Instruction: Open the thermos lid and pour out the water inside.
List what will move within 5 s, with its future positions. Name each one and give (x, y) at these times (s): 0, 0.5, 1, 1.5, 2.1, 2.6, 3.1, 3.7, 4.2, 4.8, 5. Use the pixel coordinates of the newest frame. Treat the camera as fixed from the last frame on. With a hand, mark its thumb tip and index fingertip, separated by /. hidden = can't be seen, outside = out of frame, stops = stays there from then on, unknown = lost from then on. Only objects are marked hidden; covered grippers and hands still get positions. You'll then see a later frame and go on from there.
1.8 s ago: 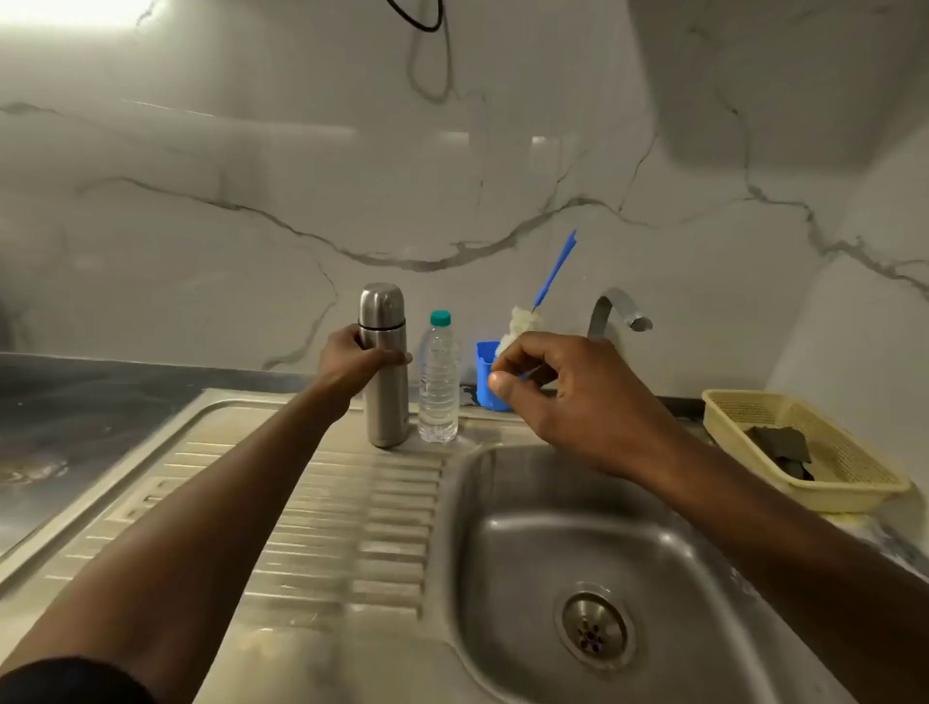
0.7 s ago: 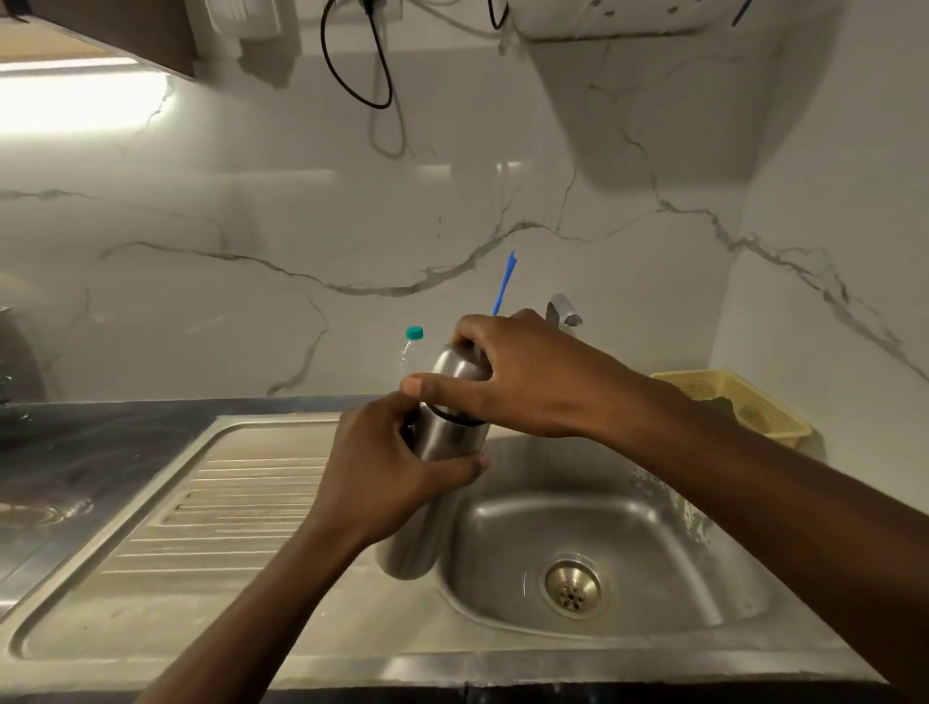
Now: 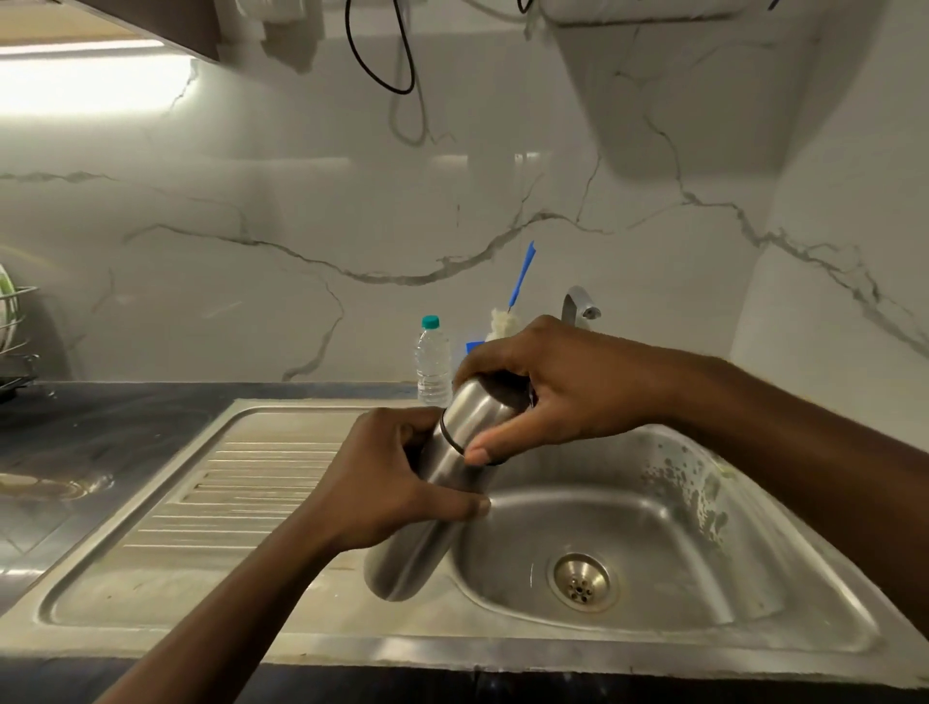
stainless steel thermos body: (427, 523) (414, 534) (406, 534) (374, 525) (274, 540) (290, 542) (383, 531) (405, 528) (392, 537) (373, 539) (353, 535)
steel thermos cup lid: (482, 411) (475, 426) (468, 413) (459, 359) (398, 444) (401, 459) hidden hidden hidden hidden hidden
black thermos stopper: hidden hidden hidden (432, 411) (321, 414) (336, 418) (411, 403) (443, 405) (447, 411) (432, 410) (414, 400)
left hand: (486, 497)/(470, 447) (481, 502)/(452, 453) (470, 502)/(444, 462) (434, 497)/(412, 455) (334, 503)/(311, 465) (348, 504)/(323, 466) (439, 488)/(407, 447) (447, 500)/(440, 452) (451, 508)/(428, 461) (435, 510)/(415, 463) (410, 511)/(390, 463)
right hand: (473, 447)/(477, 405) (441, 413)/(488, 416) (435, 434)/(442, 399) (473, 400)/(431, 340) (390, 468)/(392, 429) (383, 469)/(391, 413) (358, 396)/(424, 406) (419, 430)/(419, 406) (412, 435)/(446, 419) (424, 443)/(401, 410) (448, 415)/(385, 390)

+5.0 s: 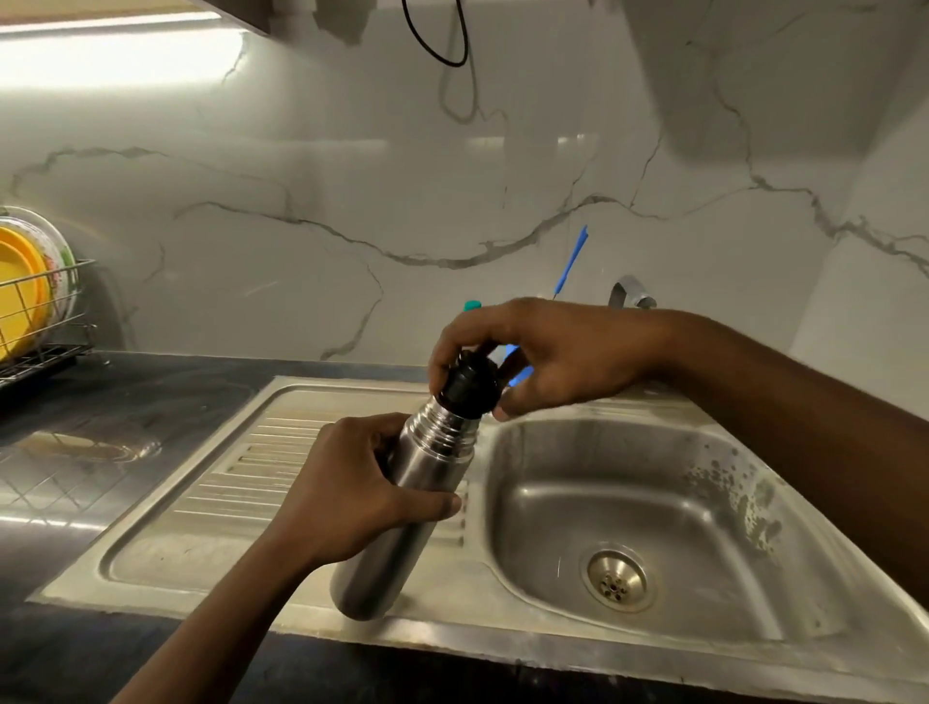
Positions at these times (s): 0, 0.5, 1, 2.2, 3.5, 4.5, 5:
stainless steel thermos body: (401, 520) (321, 513) (326, 516) (465, 445) (446, 412) (451, 378) (454, 343)
black thermos stopper: (470, 386) (429, 420) (426, 477) hidden (427, 481) stops
blue and white bottle brush: (559, 290) (559, 290) (559, 290) (559, 290) (559, 290) (559, 290) (544, 309)
left hand: (459, 500)/(439, 449) (373, 495)/(356, 446) (381, 500)/(361, 453) (513, 455)/(511, 418) (479, 441)/(503, 399) (479, 399)/(502, 343) (473, 378)/(475, 304)
right hand: (503, 404)/(440, 374) (431, 444)/(421, 403) (422, 502)/(408, 459) (637, 438)/(632, 430) (617, 439)/(610, 432) (568, 335)/(578, 335) (544, 277)/(553, 286)

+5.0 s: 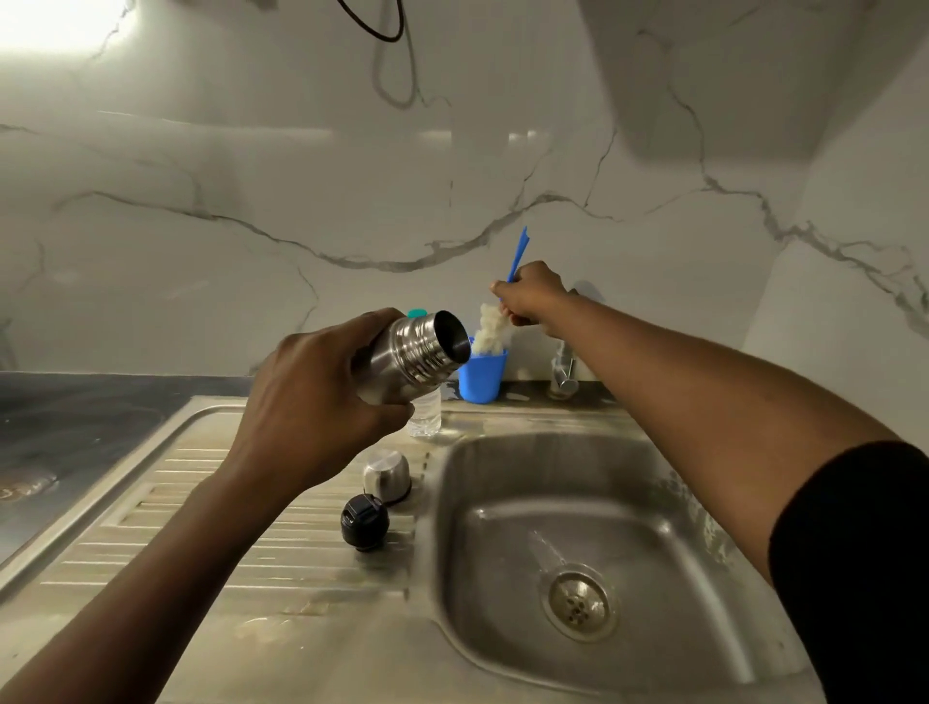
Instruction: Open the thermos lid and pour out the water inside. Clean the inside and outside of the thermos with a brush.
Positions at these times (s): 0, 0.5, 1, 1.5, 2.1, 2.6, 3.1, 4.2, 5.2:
stainless steel thermos body: (386, 372) (405, 365) (485, 478) (503, 492) (524, 507) (527, 509) (542, 505) (546, 488) (540, 498)
blue and white bottle brush: (496, 318) (515, 243) (631, 185) (636, 219) (629, 237) (614, 283) (586, 353) (581, 380) (578, 389)
left hand: (411, 413)/(411, 323) (446, 397)/(432, 304) (526, 484)/(504, 429) (546, 488)/(521, 432) (567, 496)/(540, 438) (570, 504)/(545, 445) (581, 493)/(557, 438) (590, 473)/(563, 416) (582, 489)/(557, 431)
right hand: (496, 282)/(506, 293) (545, 189)/(540, 216) (704, 71)/(671, 130) (686, 98)/(662, 156) (672, 120)/(654, 175) (650, 184)/(634, 225) (585, 269)/(583, 299) (571, 323)/(581, 345) (571, 330)/(585, 354)

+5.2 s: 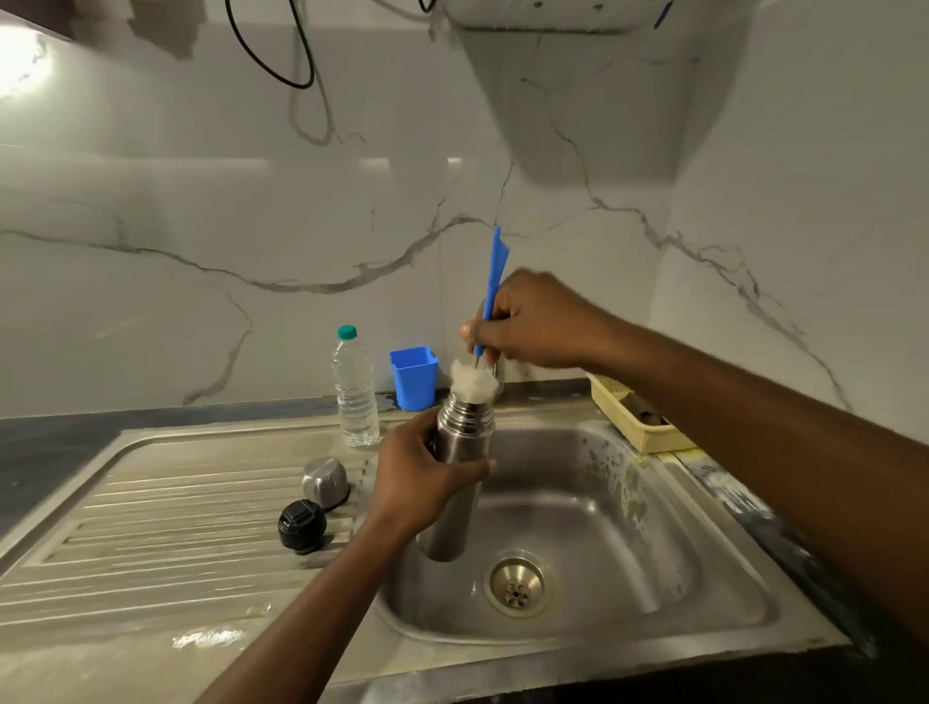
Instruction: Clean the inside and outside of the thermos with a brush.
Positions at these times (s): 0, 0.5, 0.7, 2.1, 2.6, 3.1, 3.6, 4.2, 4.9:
blue and white bottle brush: (473, 377) (472, 364) (470, 386) (465, 386) (461, 391) (464, 377) (465, 400) (474, 372) (473, 378)
right hand: (465, 329)/(479, 349) (463, 304)/(471, 329) (461, 342)/(471, 366) (454, 339)/(466, 364) (445, 347)/(472, 371) (457, 321)/(463, 346) (453, 366)/(469, 392) (466, 314)/(496, 341) (468, 327)/(473, 351)

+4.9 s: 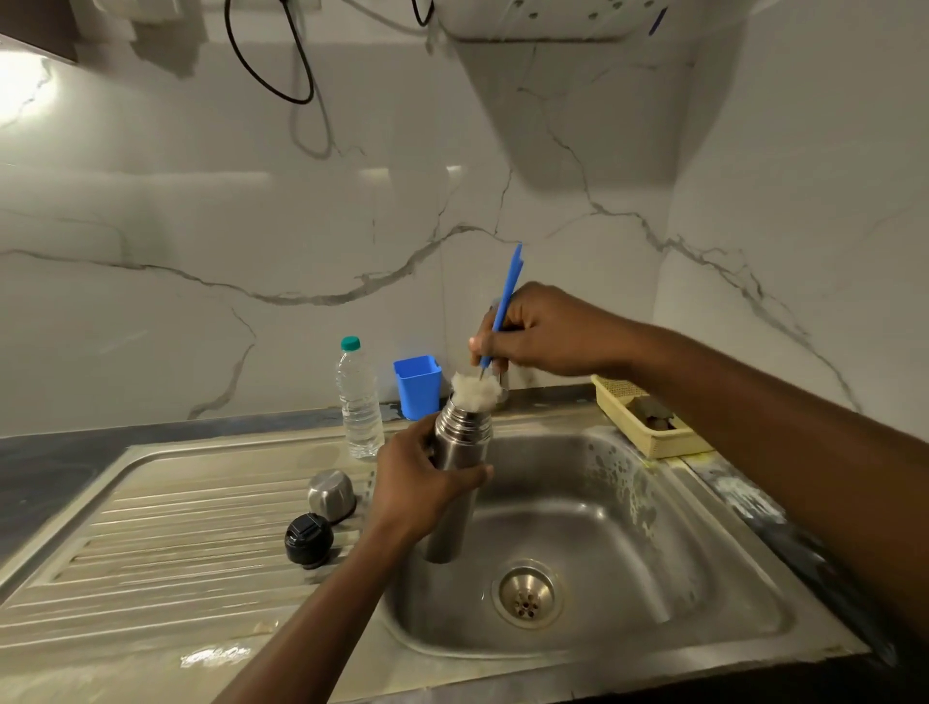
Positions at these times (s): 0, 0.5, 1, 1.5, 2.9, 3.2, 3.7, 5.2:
stainless steel thermos body: (454, 483) (450, 481) (458, 482) (468, 494) (465, 488) (467, 471) (466, 496) (438, 470)
blue and white bottle brush: (478, 388) (477, 388) (480, 402) (485, 410) (500, 339) (514, 328) (539, 243) (492, 429)
left hand: (487, 472)/(461, 421) (484, 472)/(459, 420) (494, 475)/(467, 421) (503, 484)/(477, 439) (497, 482)/(473, 437) (498, 468)/(475, 421) (495, 498)/(475, 451) (409, 431)/(409, 435)
right hand: (471, 337)/(478, 361) (478, 334)/(478, 355) (471, 360)/(492, 387) (470, 382)/(511, 400) (498, 278)/(509, 311) (515, 260)/(524, 287) (554, 157)/(557, 197) (547, 440)/(523, 434)

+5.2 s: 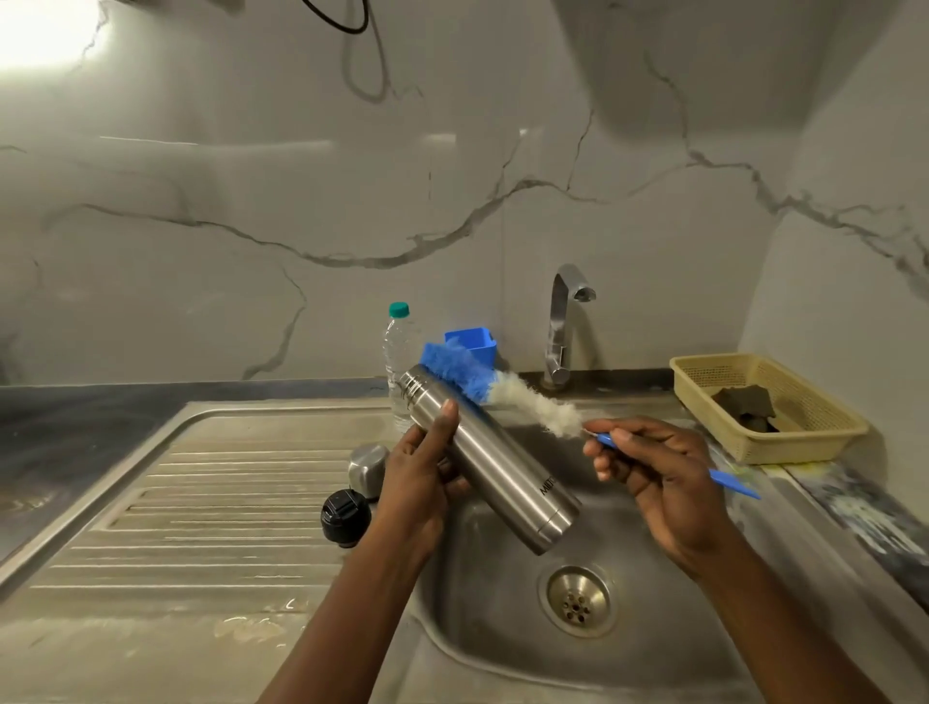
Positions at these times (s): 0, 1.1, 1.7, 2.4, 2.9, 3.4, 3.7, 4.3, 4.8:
stainless steel thermos body: (488, 457) (475, 437) (441, 420) (418, 413) (395, 407) (411, 413) (417, 416) (448, 438) (467, 444)
blue and white bottle brush: (555, 417) (572, 423) (611, 430) (612, 431) (645, 431) (613, 429) (635, 432) (589, 435) (615, 432)
left hand: (457, 411)/(457, 415) (438, 403)/(440, 405) (411, 395)/(406, 395) (387, 391)/(385, 393) (361, 387)/(365, 392) (376, 393)/(378, 395) (375, 393)/(383, 391) (423, 411)/(419, 410) (435, 413)/(437, 410)
right hand: (623, 436)/(592, 426) (645, 438)/(614, 434) (682, 438)/(654, 438) (688, 438)/(660, 440) (722, 437)/(692, 438) (685, 441)/(656, 444) (704, 441)/(675, 441) (662, 440)/(630, 444) (689, 438)/(658, 438)

